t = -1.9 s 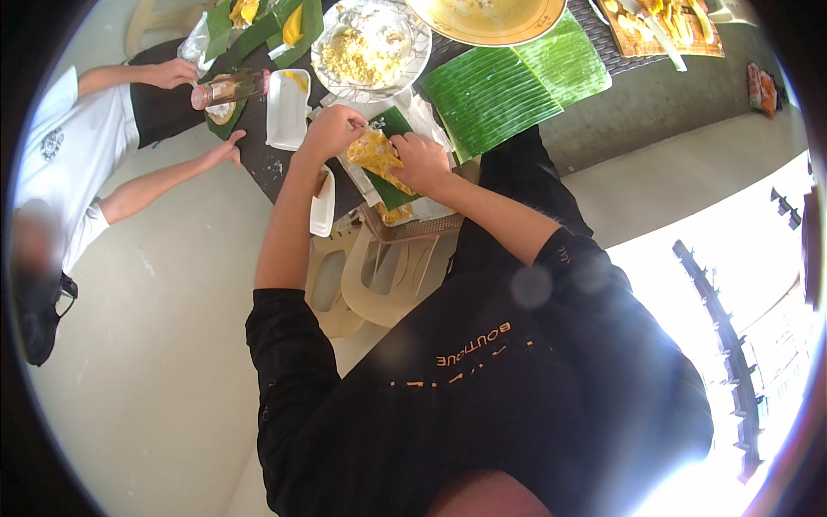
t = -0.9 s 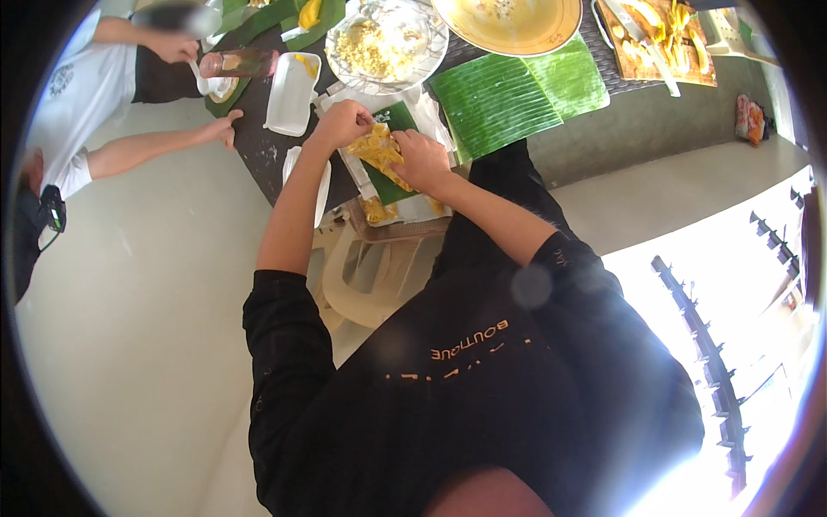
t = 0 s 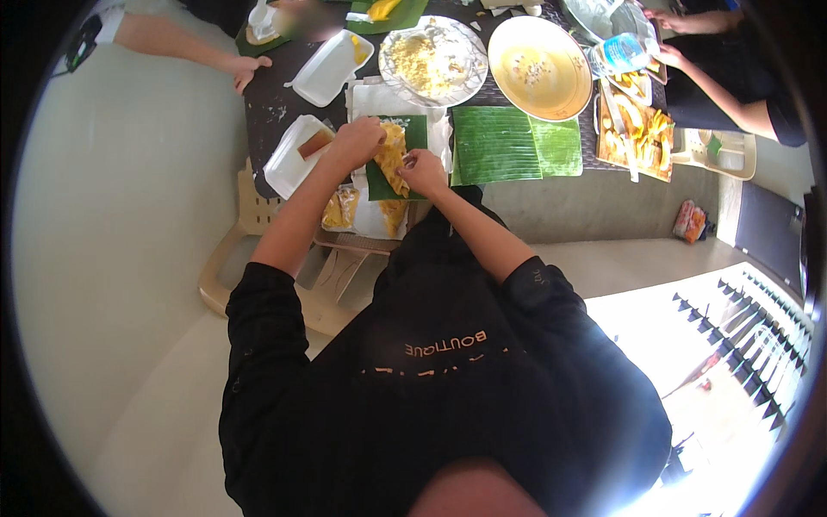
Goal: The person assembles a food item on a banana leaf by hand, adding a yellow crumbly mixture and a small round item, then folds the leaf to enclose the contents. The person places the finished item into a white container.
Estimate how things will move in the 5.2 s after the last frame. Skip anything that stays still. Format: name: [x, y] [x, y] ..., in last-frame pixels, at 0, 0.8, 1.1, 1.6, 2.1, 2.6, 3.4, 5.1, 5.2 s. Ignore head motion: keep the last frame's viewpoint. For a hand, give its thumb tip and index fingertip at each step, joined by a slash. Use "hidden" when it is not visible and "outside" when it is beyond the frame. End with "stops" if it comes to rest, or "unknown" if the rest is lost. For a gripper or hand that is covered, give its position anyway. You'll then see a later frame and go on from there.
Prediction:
left hand: [375, 143]/[376, 141] [382, 139]/[379, 139] [384, 139]/[388, 134] [406, 186]/[386, 158] [428, 187]/[401, 160] [394, 168]/[375, 149] [363, 137]/[361, 135] [373, 132]/[374, 128] [372, 131]/[372, 126]
right hand: [397, 171]/[407, 163] [403, 165]/[411, 158] [405, 167]/[412, 161] [415, 164]/[417, 147] [410, 158]/[406, 147] [406, 164]/[403, 151] stops

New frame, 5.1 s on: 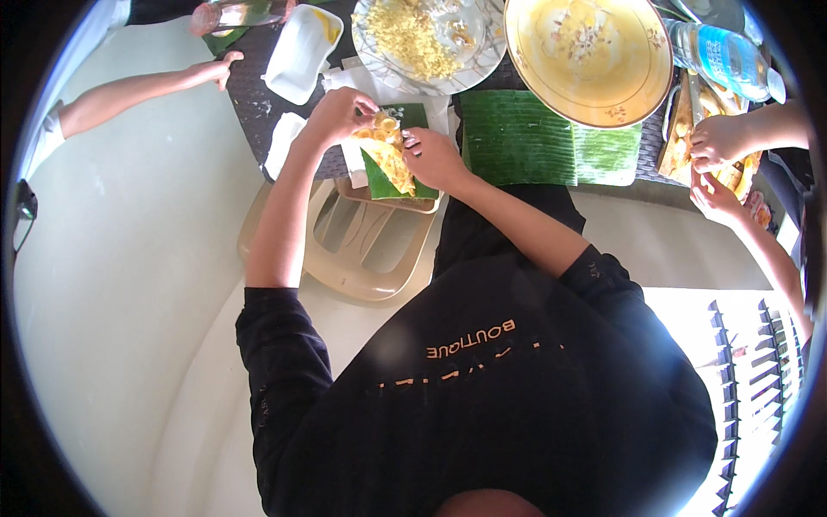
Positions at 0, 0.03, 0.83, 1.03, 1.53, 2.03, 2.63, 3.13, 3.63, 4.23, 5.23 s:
folded yellow crepe: [386, 151] [387, 153] [387, 149] [389, 147] [389, 146] [388, 147] [388, 146] [388, 148] [386, 143] [397, 135] [384, 154]
left hand: [370, 118]/[372, 109] [368, 117]/[370, 108] [365, 122]/[363, 111] [364, 124]/[361, 113] [364, 124]/[361, 116] [359, 131]/[357, 121] [366, 118]/[364, 111] [364, 118]/[362, 111] [335, 117]/[333, 111] [412, 144]/[408, 140] [423, 179]/[409, 176]
right hand: [407, 153]/[406, 136] [407, 153]/[406, 136] [407, 141]/[416, 124] [407, 141]/[417, 125] [403, 133]/[414, 119] [403, 135]/[412, 122] [401, 136]/[411, 123] [402, 138]/[411, 124] [404, 137]/[416, 122] [429, 120]/[433, 111] [449, 154]/[448, 138]

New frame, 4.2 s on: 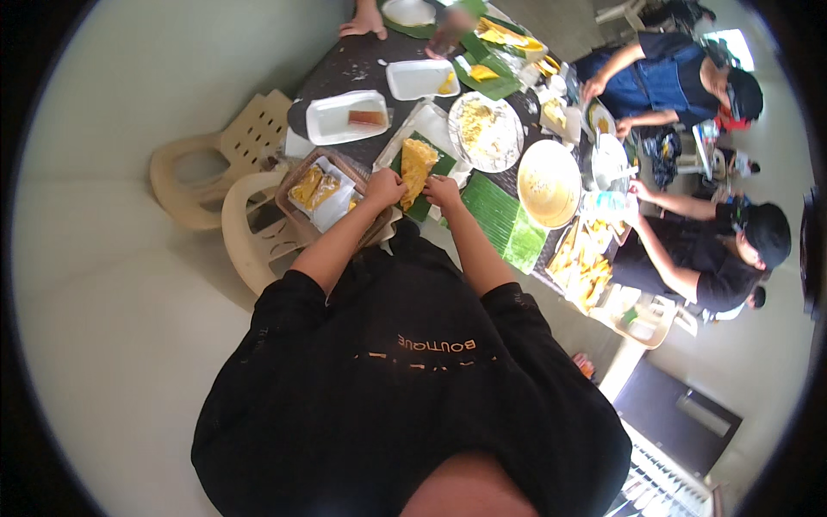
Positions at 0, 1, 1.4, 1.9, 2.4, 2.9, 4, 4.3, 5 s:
left hand: [403, 187]/[397, 184] [399, 212]/[389, 204] [393, 206]/[383, 194] [388, 203]/[372, 189] [379, 195]/[368, 195] [370, 193]/[368, 192] [377, 200]/[372, 199] [377, 200]/[369, 201] [397, 199]/[385, 192]
right hand: [424, 180]/[423, 179] [436, 203]/[433, 196] [466, 220]/[463, 211] [491, 236]/[485, 228] [482, 234]/[477, 228] [480, 226]/[476, 221] [488, 229]/[481, 225] [480, 227]/[473, 223] [460, 221]/[456, 218]

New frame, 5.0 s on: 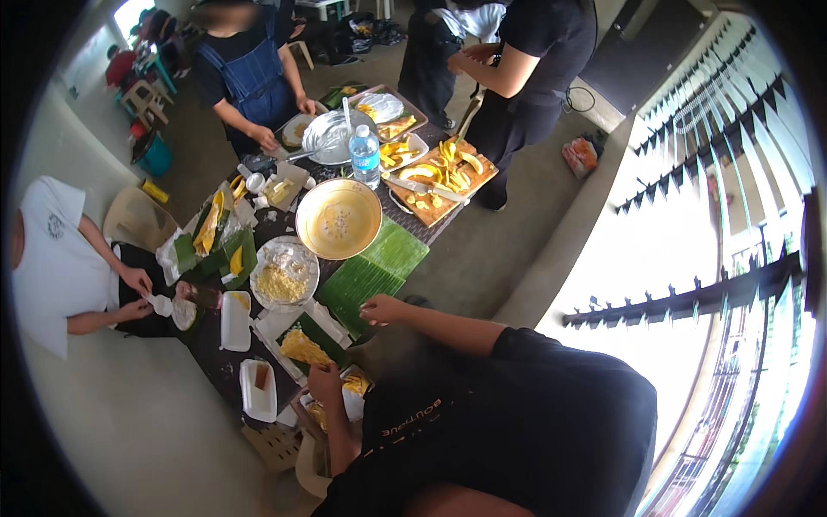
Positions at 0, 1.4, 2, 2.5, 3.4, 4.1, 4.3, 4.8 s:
left hand: [333, 364]/[325, 371] [325, 359]/[324, 360] [328, 355]/[334, 357] [315, 362]/[309, 365] [306, 364]/[305, 367] [311, 358]/[305, 362] [306, 350]/[301, 354] [310, 352]/[305, 354]
right hand: [361, 315]/[361, 313] [349, 330]/[351, 329] [363, 327]/[363, 328] [344, 330]/[344, 330] [318, 350]/[321, 340] [320, 334]/[321, 323] [317, 335]/[321, 329] [317, 346]/[319, 339]

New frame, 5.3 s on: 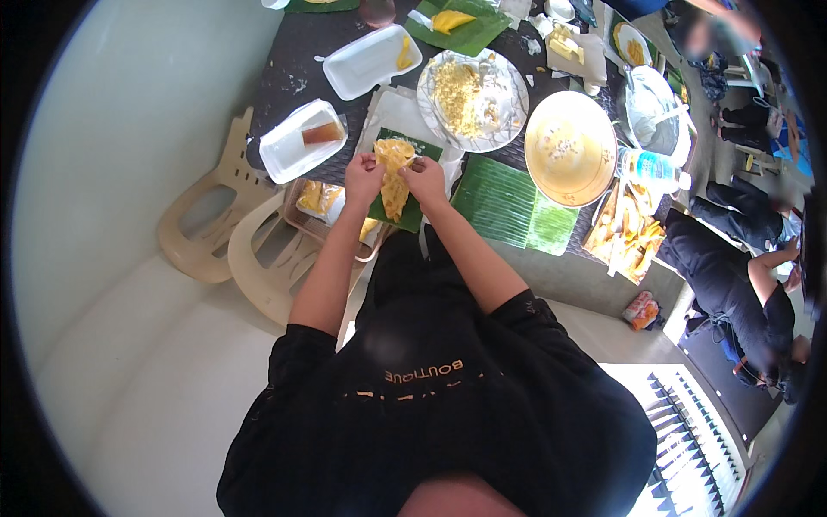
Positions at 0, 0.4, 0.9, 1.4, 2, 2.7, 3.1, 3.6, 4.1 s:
folded yellow crepe: [394, 174] [392, 174] [388, 171] [397, 180] [419, 191] [393, 184] [392, 176] stops
left hand: [383, 165]/[377, 157] [385, 171]/[384, 154] [382, 174]/[380, 150] [388, 187]/[381, 161] [415, 200]/[402, 181] [392, 195]/[376, 181] [388, 181]/[373, 172] [391, 176]/[370, 168] [388, 180]/[371, 165]
right hand: [399, 171]/[407, 163] [393, 177]/[401, 162] [392, 182]/[404, 150] [405, 189]/[413, 150] [430, 196]/[419, 163] [405, 183]/[387, 161] [398, 174]/[383, 154] [396, 169]/[385, 149] [401, 174]/[391, 149]

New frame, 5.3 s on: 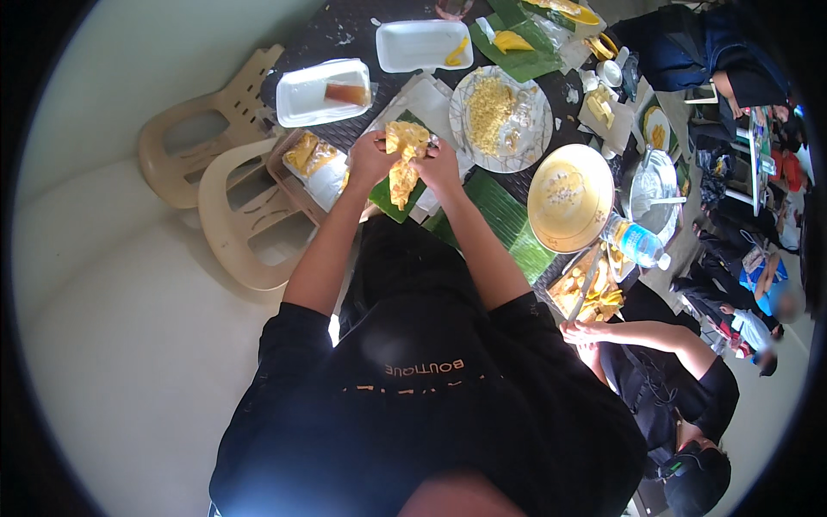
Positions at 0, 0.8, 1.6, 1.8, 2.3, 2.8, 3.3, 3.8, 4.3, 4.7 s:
folded yellow crepe: [404, 159] [404, 156] [402, 155] [402, 157] [398, 157] [399, 157] [400, 150] [399, 148] [399, 137] [397, 133]
left hand: [399, 154]/[389, 139] [364, 178]/[353, 174] [370, 173]/[360, 169] [366, 167]/[356, 157] [389, 144]/[380, 135] [391, 143]/[384, 135] [390, 135]/[385, 127] [392, 138]/[389, 120] [390, 131]/[386, 113] [388, 127]/[386, 110]
right hand: [409, 160]/[420, 141] [437, 160]/[452, 146] [431, 161]/[440, 156] [432, 163]/[449, 151] [407, 152]/[418, 154] [406, 151]/[418, 149] [403, 144]/[418, 141] [400, 144]/[417, 129] [403, 138]/[417, 119] [402, 134]/[416, 115]

